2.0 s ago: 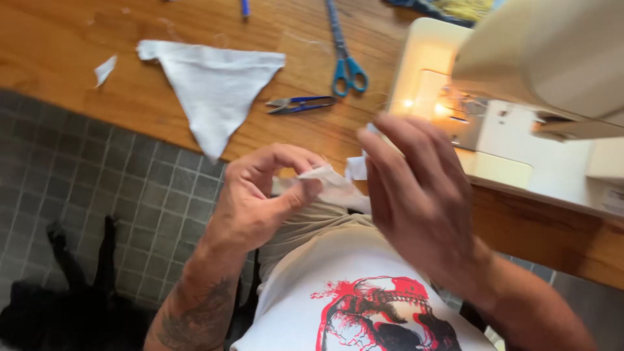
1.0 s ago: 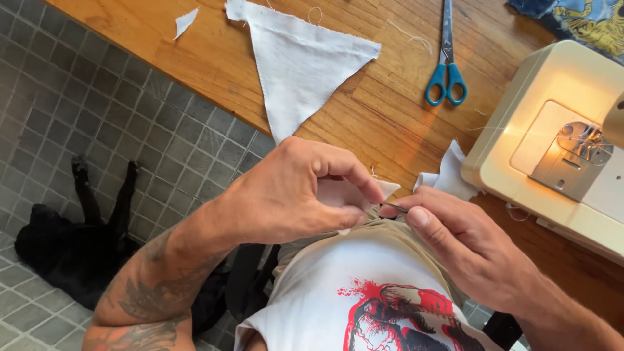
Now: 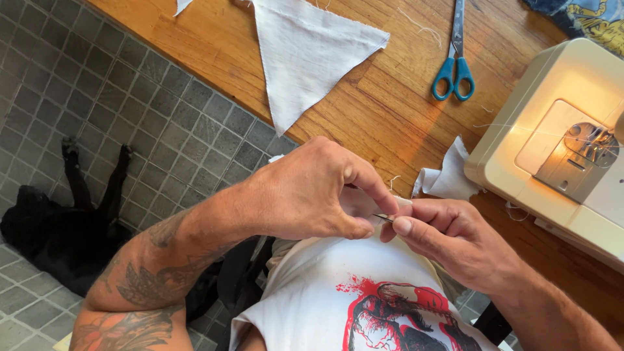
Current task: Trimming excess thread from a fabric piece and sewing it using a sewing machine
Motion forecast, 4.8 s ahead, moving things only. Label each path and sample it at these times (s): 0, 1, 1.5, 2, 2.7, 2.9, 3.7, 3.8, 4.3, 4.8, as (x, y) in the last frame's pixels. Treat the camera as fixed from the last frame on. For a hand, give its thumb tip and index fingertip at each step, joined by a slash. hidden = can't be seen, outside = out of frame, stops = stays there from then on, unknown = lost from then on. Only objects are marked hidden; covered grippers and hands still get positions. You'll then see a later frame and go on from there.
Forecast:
white fabric piece with stitched seam: (361, 204) (356, 154) (504, 161) (555, 193) (553, 201) (545, 204) (529, 210) (519, 207) (501, 206) (499, 206)
dark blue thread snips: (387, 218) (355, 83) (396, 93) stops
left hand: (369, 225)/(396, 211) (368, 155)/(377, 107) (501, 184)/(505, 131) (571, 205)/(610, 133) (568, 208)/(584, 133) (552, 209)/(584, 144) (568, 211)/(589, 142) (566, 202)/(578, 133) (576, 177)/(579, 126) (577, 144)/(584, 121)
right hand: (399, 223)/(382, 242) (364, 120)/(373, 61) (510, 201)/(528, 188) (541, 216)/(553, 204) (570, 219)/(558, 206) (564, 229)/(563, 213) (519, 234)/(523, 228) (518, 229)/(518, 225) (513, 215)/(510, 208) (525, 210)/(504, 204)

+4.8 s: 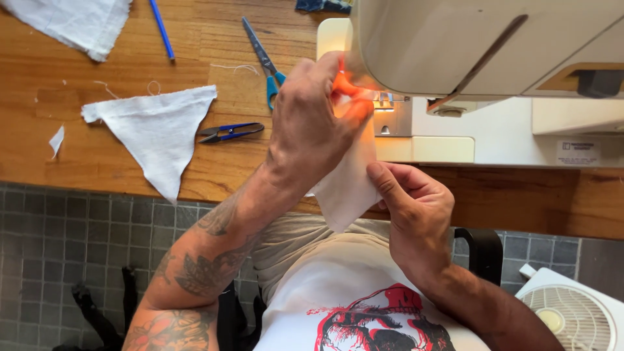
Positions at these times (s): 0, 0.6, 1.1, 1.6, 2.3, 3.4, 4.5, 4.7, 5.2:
white fabric piece with stitched seam: (351, 175) (350, 170) (348, 165) (349, 163) (357, 146) (364, 133) (365, 127) stops
left hand: (364, 100)/(351, 82) (371, 99)/(363, 94) (379, 110)/(366, 102) (385, 124)/(376, 97) (395, 128)/(359, 109) (377, 120)/(366, 91) (378, 118)/(368, 88) stops
right hand: (376, 167)/(370, 168) (369, 165)/(365, 171) (370, 171)/(366, 173) (376, 182)/(383, 177) (396, 133)/(387, 110) (394, 140)/(397, 114) (448, 98)/(458, 88) (444, 99)/(452, 92) (451, 89)/(460, 83)

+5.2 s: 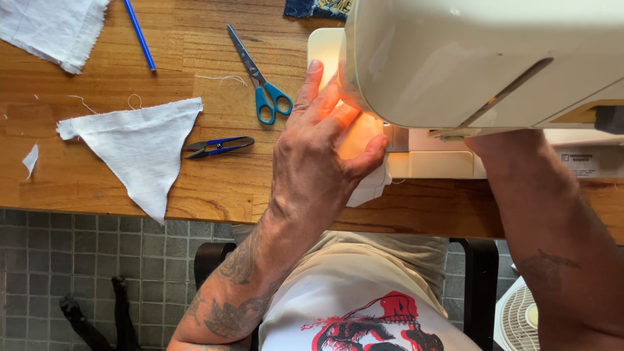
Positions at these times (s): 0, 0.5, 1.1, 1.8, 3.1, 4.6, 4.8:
white fabric piece with stitched seam: (363, 144) (366, 144) (347, 148) (340, 167) (342, 176) stops
left hand: (378, 135)/(368, 101) (382, 134)/(371, 100) (366, 197)/(364, 186) (350, 237)/(367, 226) (327, 248)/(357, 233) (354, 248)/(364, 246) (368, 243)/(370, 249)
right hand: (452, 101)/(461, 96) (461, 131)/(467, 133) (375, 194)/(407, 192) (385, 222)/(404, 217) (382, 209)/(372, 207) (387, 230)/(369, 226) (382, 231)/(369, 218)

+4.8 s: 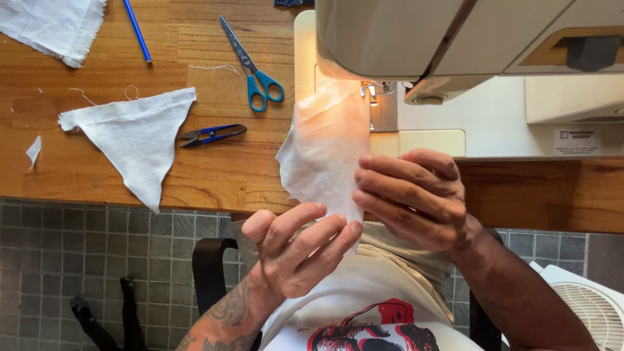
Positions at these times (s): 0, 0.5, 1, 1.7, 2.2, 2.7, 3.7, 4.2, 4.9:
white fabric piece with stitched seam: (327, 151) (329, 157) (329, 152) (329, 151) (331, 150) (329, 150) (329, 142) (339, 148) (334, 133)
left hand: (353, 224)/(355, 229) (341, 92)/(322, 94) (346, 86)/(319, 95) (340, 83)/(339, 93) (342, 84)/(336, 92) (338, 78)/(339, 84) (344, 62)/(333, 55) (347, 99)/(342, 59) (345, 78)/(357, 35)
right hand: (365, 209)/(353, 197) (365, 195)/(352, 192) (378, 187)/(353, 188) (382, 184)/(355, 187) (377, 182)/(358, 182) (378, 181)/(357, 179) (379, 171)/(360, 160) (382, 170)/(361, 155) (365, 163)/(357, 143)

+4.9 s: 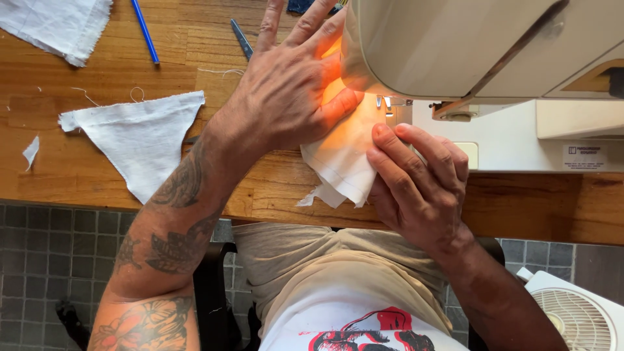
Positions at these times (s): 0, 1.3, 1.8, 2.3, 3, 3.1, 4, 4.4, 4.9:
white fabric piece with stitched seam: (346, 141) (351, 130) (338, 115) (336, 125) (334, 127) (336, 123) (341, 115) (326, 120) (289, 93)
dark blue thread snips: (191, 140) (191, 140) (191, 140) (191, 140) (191, 140) (191, 140) (191, 140) (269, 165) (376, 198)
left hand: (359, 87)/(371, 44) (360, 107)/(376, 50) unknown
right hand: (377, 172)/(370, 152) (337, 181)/(376, 133) (343, 177)/(379, 132) (344, 176)/(368, 137) (373, 174)/(359, 159) (402, 177)/(374, 170) (215, 162)/(218, 168) (273, 179)/(264, 184) (355, 210)/(365, 178)

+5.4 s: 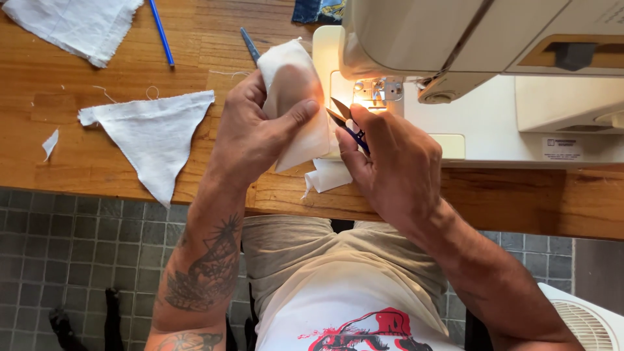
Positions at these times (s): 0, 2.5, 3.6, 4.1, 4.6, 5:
white fabric piece with stitched seam: (295, 102) (248, 140) stops
dark blue thread snips: (353, 129) (396, 193) (396, 193) (396, 193) (396, 193) hidden
thin white thread: hidden hidden hidden hidden (361, 172) (362, 192)
left hand: (318, 104)/(303, 87) (325, 166)/(321, 171) (347, 165)/(345, 167) (349, 162)/(345, 159) (356, 185)/(355, 191) (356, 203)/(354, 207)

